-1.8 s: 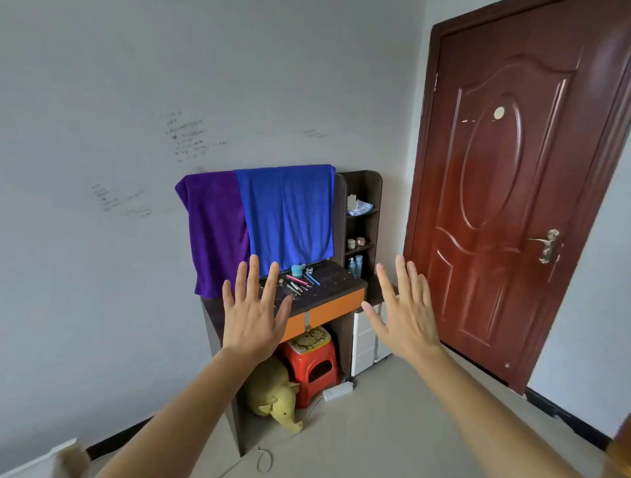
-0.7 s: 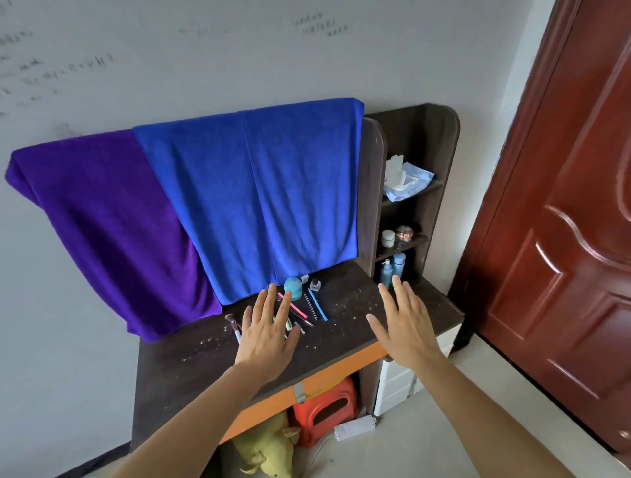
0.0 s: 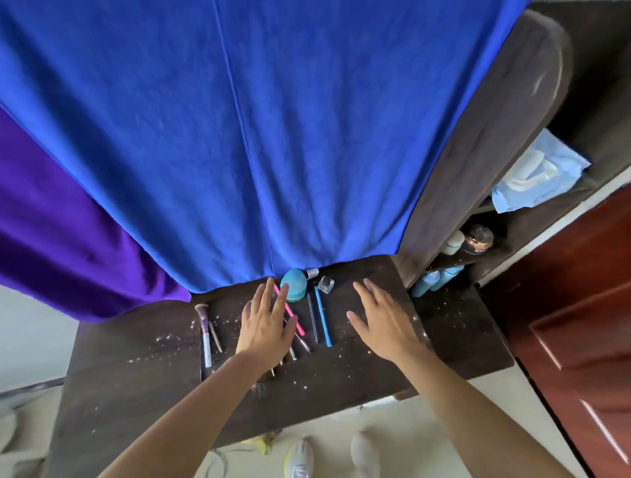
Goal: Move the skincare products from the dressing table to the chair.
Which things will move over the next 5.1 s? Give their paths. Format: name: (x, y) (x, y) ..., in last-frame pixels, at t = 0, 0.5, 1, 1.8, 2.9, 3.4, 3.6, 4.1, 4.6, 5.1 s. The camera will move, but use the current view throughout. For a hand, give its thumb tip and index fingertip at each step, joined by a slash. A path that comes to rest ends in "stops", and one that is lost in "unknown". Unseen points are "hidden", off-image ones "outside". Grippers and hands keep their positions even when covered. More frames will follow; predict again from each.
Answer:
teal egg-shaped container: (294, 285) (294, 285) (304, 299) (495, 331) hidden hidden outside outside outside outside
small square glass bottle with black cap: (325, 284) (325, 284) (351, 306) (620, 398) hidden hidden outside outside outside outside
left hand: (294, 315)/(283, 283) (305, 298)/(294, 274) (314, 312)/(306, 292) (502, 357)/(507, 312) unknown
right hand: (351, 310)/(359, 281) (327, 296)/(323, 273) (352, 314)/(350, 300) (598, 401)/(619, 385) unknown

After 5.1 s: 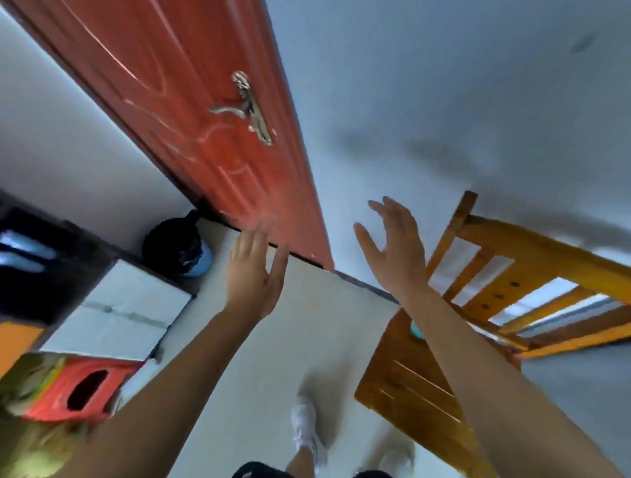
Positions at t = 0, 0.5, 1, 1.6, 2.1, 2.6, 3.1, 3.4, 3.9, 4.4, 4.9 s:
small white jar: outside outside outside outside outside outside outside (9, 199) (154, 312) (333, 388) (438, 346)
jar with rose-gold lid: outside outside outside outside outside outside outside (39, 210) (176, 397) outside (503, 402)
left hand: (283, 243)/(272, 218) outside outside outside outside outside outside (37, 208)/(32, 188) (181, 329)/(189, 290) (350, 405)/(359, 352) (442, 363)/(440, 327)
right hand: (359, 225)/(370, 204) outside outside outside outside outside outside/(13, 172) (65, 228)/(85, 202) (195, 387)/(240, 388) (383, 466)/outside (468, 403)/(526, 402)

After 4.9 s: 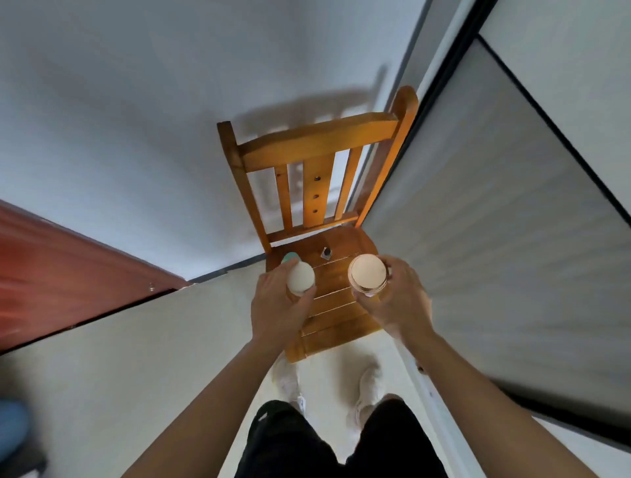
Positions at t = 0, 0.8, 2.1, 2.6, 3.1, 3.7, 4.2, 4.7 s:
small white jar: (301, 278) (316, 260) (312, 256) stops
jar with rose-gold lid: (368, 274) (351, 250) (347, 245) stops
left hand: (316, 284)/(293, 259) (324, 266)/(312, 252) outside unknown
right hand: (352, 294)/(379, 257) (343, 260)/(354, 240) (88, 392)/(66, 345) outside outside outside outside outside

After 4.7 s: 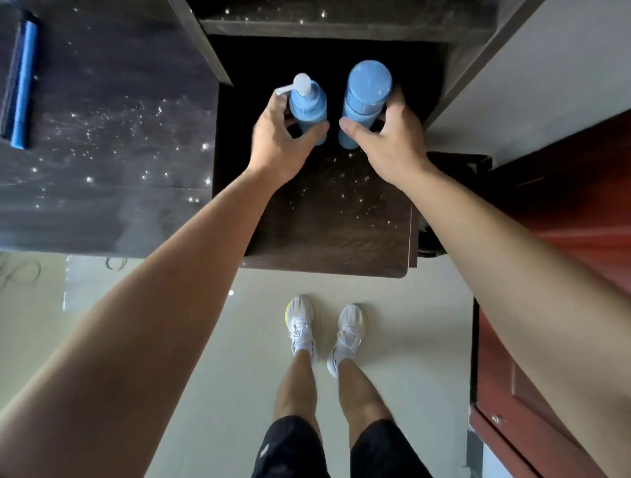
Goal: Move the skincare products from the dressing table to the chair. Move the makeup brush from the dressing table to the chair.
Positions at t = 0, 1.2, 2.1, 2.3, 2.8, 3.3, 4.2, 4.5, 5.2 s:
blue pump bottle: (309, 108) hidden hidden outside outside outside outside outside hidden
blue bottle with round cap: (364, 101) hidden outside outside outside outside outside hidden hidden

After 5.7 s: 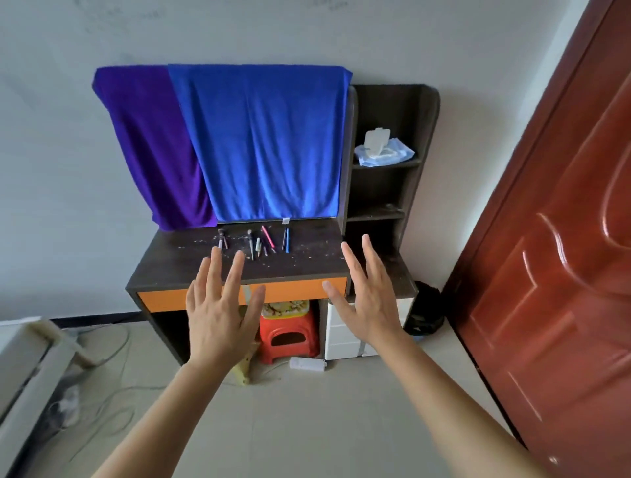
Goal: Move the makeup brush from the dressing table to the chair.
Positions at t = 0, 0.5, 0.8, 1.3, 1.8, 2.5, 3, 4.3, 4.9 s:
green makeup brush and mint stick: (253, 245) (253, 245) (253, 245) (253, 245) (253, 245) (251, 240) (251, 211) outside outside
blue and black makeup pencils: (286, 240) (286, 240) (286, 240) (286, 240) (286, 240) (283, 242) (289, 231) outside outside
left hand: (258, 290)/(238, 255) (226, 233)/(210, 215) (218, 220)/(203, 210) (221, 222)/(214, 216) (252, 235)/(241, 237) (250, 244)/(249, 244) (250, 214)/(249, 213) outside outside
right hand: (329, 281)/(347, 242) (272, 233)/(286, 211) (265, 217)/(278, 204) (264, 224)/(279, 218) (281, 235)/(293, 232) (284, 244)/(289, 245) (284, 228)/(286, 228) outside outside

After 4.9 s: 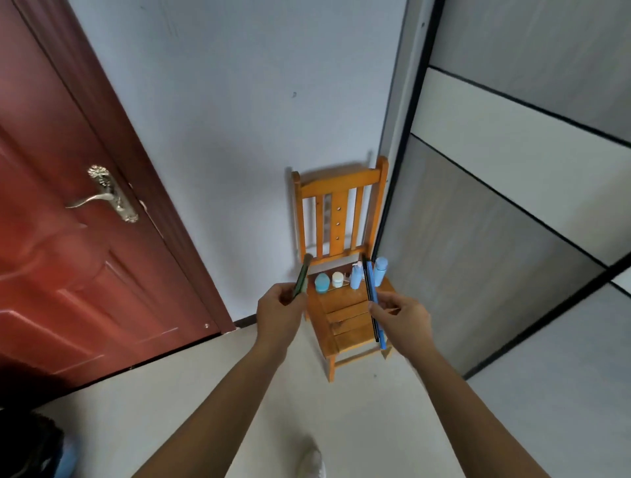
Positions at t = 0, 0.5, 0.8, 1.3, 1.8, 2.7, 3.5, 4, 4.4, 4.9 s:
green makeup brush and mint stick: (301, 278) (344, 238) (350, 254) (335, 301) (338, 309) (338, 309) hidden hidden hidden hidden
blue and black makeup pencils: (375, 304) (391, 259) (379, 269) (356, 306) (352, 304) (352, 304) hidden hidden hidden hidden
left hand: (303, 292)/(302, 285) (349, 239)/(345, 240) (353, 253)/(354, 253) (340, 299)/(335, 302) (330, 298)/(326, 300) (194, 250)/(149, 236) unknown
right hand: (370, 302)/(372, 295) (389, 248)/(390, 248) (378, 257)/(378, 259) (355, 297)/(356, 299) (355, 294)/(356, 292) (236, 205)/(222, 181) unknown

